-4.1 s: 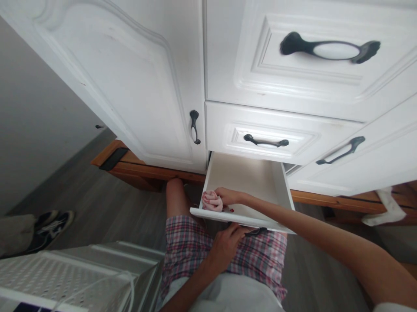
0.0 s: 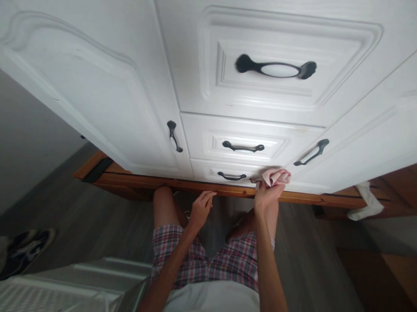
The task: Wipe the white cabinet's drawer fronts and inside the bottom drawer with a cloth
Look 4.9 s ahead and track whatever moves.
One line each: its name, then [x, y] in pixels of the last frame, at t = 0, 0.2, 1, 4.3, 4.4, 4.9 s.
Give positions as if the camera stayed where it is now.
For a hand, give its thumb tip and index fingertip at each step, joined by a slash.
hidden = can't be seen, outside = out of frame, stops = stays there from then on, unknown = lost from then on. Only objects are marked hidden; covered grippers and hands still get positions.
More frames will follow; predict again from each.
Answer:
pink and red patterned cloth: hidden [238, 167] [227, 184] [209, 146] [210, 162] [210, 186]
white drawer with black handle: [243, 142] [243, 142] [243, 142] [252, 221] stops
left hand: [210, 197]/[216, 194] [190, 216]/[196, 214] [195, 227]/[201, 228] [245, 249]/[247, 236] [244, 250]/[247, 237] [242, 248]/[247, 237]

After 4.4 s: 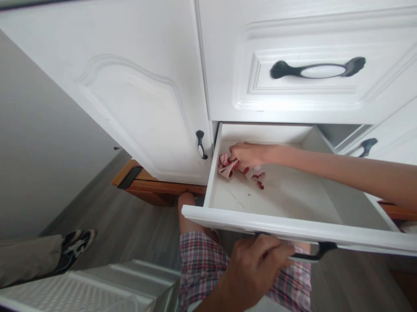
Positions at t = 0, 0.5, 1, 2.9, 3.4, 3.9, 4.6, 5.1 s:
pink and red patterned cloth: [236, 168] [240, 193] [247, 146] hidden [258, 149] [227, 136] [229, 194] [271, 199]
white drawer with black handle: [292, 232] [285, 228] [291, 233] [287, 225] [283, 222] [292, 228] [290, 228] [287, 227]
right hand: [237, 167]/[240, 167] [248, 183]/[241, 187] [256, 147]/[245, 141] unknown

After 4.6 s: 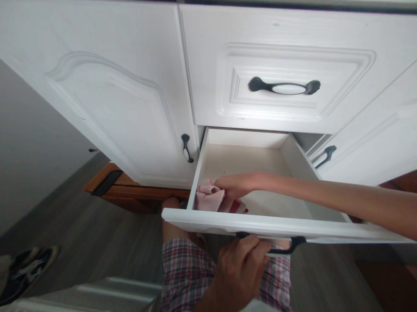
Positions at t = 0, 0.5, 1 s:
pink and red patterned cloth: [212, 198] [252, 201] [286, 205]

